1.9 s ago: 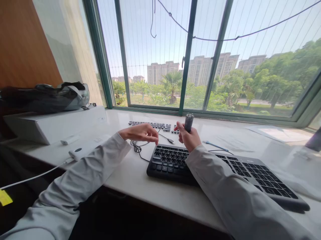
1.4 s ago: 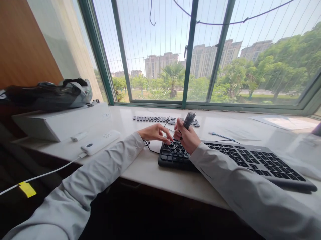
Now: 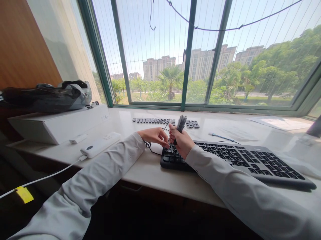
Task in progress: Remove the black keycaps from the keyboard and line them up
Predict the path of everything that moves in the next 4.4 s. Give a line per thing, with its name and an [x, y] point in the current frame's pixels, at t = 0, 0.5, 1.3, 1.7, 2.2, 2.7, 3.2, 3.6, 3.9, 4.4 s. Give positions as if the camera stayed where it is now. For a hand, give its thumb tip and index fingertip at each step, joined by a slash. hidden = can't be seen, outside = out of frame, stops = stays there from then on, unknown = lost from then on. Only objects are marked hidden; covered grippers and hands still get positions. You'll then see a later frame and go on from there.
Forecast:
dark keycap puller tool: [181, 125] [180, 125] [182, 125] [181, 125] [180, 125] [178, 125] [173, 127] [174, 128] [173, 129] [171, 131]

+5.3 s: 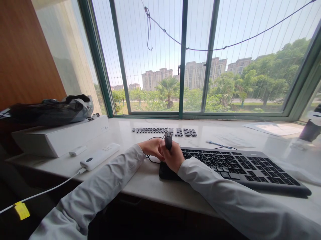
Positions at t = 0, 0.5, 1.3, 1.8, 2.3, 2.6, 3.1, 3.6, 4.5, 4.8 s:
dark keycap puller tool: [169, 141] [169, 141] [167, 142] [167, 141] [165, 142] [166, 143] [171, 134] [178, 130] [177, 128] [177, 131]
black keycap: hidden hidden hidden hidden hidden hidden [148, 162] [146, 164] [163, 138] [165, 138]
right hand: [161, 142]/[164, 151] [162, 141]/[164, 150] [160, 143]/[162, 151] [162, 143]/[162, 148] [161, 145]/[160, 148] [161, 145]/[162, 150] [163, 135]/[166, 145] [169, 130]/[173, 139] [167, 130]/[167, 136] [166, 134]/[166, 139]

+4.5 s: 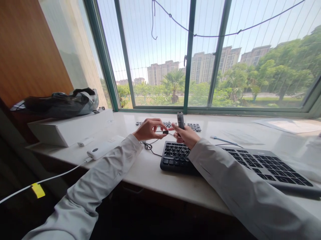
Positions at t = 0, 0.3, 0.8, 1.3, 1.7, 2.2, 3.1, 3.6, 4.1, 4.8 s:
dark keycap puller tool: [181, 122] [180, 125] [185, 121] [185, 121] [186, 121] [186, 122] [171, 138] [171, 139] [171, 139] [212, 111]
black keycap: [166, 132] [168, 132] [171, 126] [170, 126] [170, 125] [170, 127] [136, 123] [137, 124] hidden hidden
left hand: [166, 135]/[167, 131] [168, 134]/[169, 130] [171, 131]/[170, 126] [170, 131]/[169, 125] [170, 128]/[168, 120] [170, 131]/[169, 121] [137, 124]/[136, 122] [139, 125]/[138, 122] unknown
right hand: [169, 123]/[169, 130] [168, 128]/[169, 133] [169, 130]/[170, 125] [170, 129]/[171, 123] [171, 127]/[172, 124] [172, 129]/[174, 125] [177, 138]/[173, 131] [179, 139]/[174, 134] [179, 139]/[175, 135] [201, 108]/[197, 114]

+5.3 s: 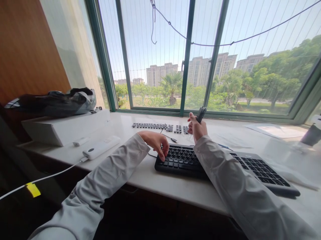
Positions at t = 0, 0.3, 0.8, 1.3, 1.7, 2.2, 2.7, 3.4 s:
dark keycap puller tool: [200, 116] [209, 110] [223, 121] [181, 132] [175, 134] [175, 132] [177, 134] [178, 135]
right hand: [189, 112]/[190, 121] [194, 106]/[196, 116] [203, 114]/[208, 126] [169, 130]/[174, 138] [162, 134]/[168, 142] [162, 134]/[168, 142] [165, 133]/[169, 141] [166, 133]/[169, 141]

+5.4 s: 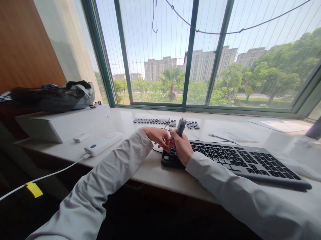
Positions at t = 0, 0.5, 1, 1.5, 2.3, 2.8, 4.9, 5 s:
dark keycap puller tool: hidden [177, 133] [175, 135] [176, 135] [183, 127] hidden [172, 142] [177, 139]

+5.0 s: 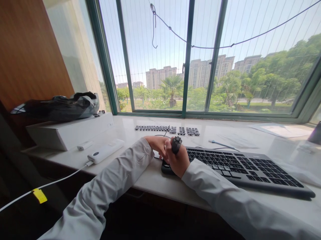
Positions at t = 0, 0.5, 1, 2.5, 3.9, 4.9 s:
dark keycap puller tool: [176, 145] [180, 133] [181, 136] [184, 133] [177, 139] [177, 140]
black keycap: hidden [172, 135] [172, 135] [177, 136] hidden [134, 131]
left hand: [168, 163]/[169, 159] [176, 141]/[174, 139] [176, 138]/[174, 134] [177, 138]/[177, 139] unknown
right hand: [165, 145]/[166, 152] [175, 135]/[179, 138] [177, 138]/[177, 133] [181, 134]/[179, 133] [181, 142]/[178, 137] [181, 141]/[178, 138]

